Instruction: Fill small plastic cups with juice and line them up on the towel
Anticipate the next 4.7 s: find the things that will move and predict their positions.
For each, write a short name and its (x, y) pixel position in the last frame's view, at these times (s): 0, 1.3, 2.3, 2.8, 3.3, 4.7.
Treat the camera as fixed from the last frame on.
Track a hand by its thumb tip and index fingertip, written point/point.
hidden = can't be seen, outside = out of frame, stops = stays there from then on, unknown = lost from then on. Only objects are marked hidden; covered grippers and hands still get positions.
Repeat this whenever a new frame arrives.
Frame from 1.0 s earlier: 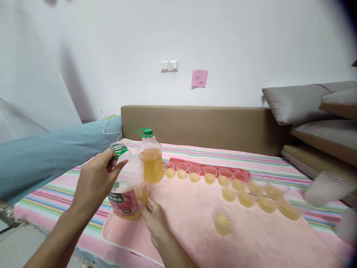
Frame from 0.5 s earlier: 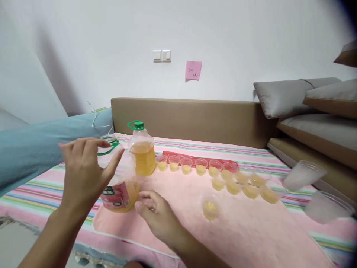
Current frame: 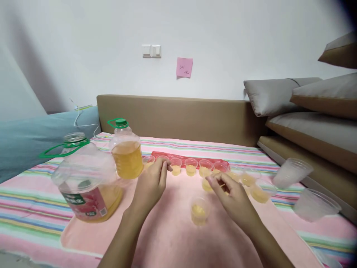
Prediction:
small clear plastic cup: (199, 212) (201, 210) (193, 183) (194, 182) (194, 182) (195, 178)
left hand: (166, 167)/(169, 170) (174, 181)/(174, 187) (173, 190)/(174, 199) (176, 191)/(175, 199) (177, 192)/(175, 199) (212, 234)/(217, 232)
right hand: (210, 178)/(216, 189) (205, 208)/(210, 206) (192, 181)/(200, 178) (191, 178)/(199, 173) (191, 177)/(200, 172) (247, 196)/(247, 211)

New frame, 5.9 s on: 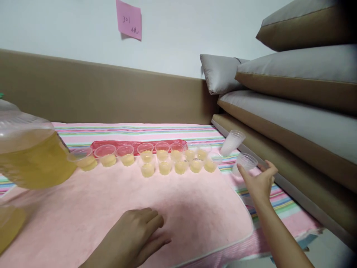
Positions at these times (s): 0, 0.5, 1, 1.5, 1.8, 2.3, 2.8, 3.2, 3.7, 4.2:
short stack of clear plastic cups: (244, 165) (244, 165) (231, 168) (206, 172) (161, 197) (148, 203) (148, 204) (145, 205) (170, 190) (239, 166)
small clear plastic cup: hidden hidden hidden hidden hidden hidden hidden hidden (126, 186) (131, 211)
left hand: (168, 235)/(157, 238) (169, 235)/(156, 238) (169, 238)/(156, 238) (160, 224)/(151, 223) (142, 210)/(132, 193) (149, 223)/(136, 188) (148, 224)/(139, 190) (143, 221)/(139, 191) (114, 202)/(90, 180) (131, 223)/(124, 187)

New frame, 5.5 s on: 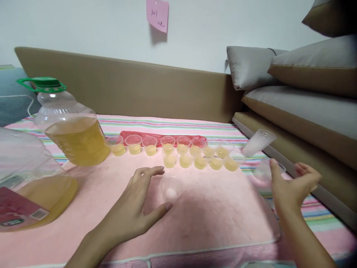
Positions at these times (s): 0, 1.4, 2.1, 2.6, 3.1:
left hand: (168, 200)/(164, 172) (151, 173)/(151, 167) (148, 172)/(149, 175) (128, 198)/(137, 210) outside
right hand: (266, 162)/(299, 167) (170, 199)/(182, 174) (170, 199)/(185, 172) outside outside

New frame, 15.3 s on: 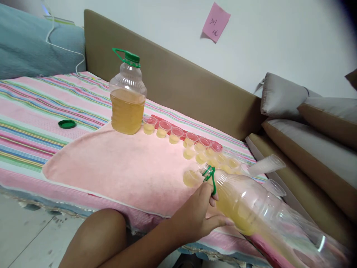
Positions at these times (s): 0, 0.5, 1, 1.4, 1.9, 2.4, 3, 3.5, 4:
open juice jug with pink label: (262, 212) (264, 209) (199, 192) (103, 120) (86, 123) (83, 115) stops
small clear plastic cup: (192, 177) (192, 177) (192, 177) (192, 177) (192, 177) (192, 177) (194, 174) (195, 173) (181, 154)
left hand: (236, 227)/(218, 203) (233, 214)/(219, 185) (207, 93)/(165, 87) unknown

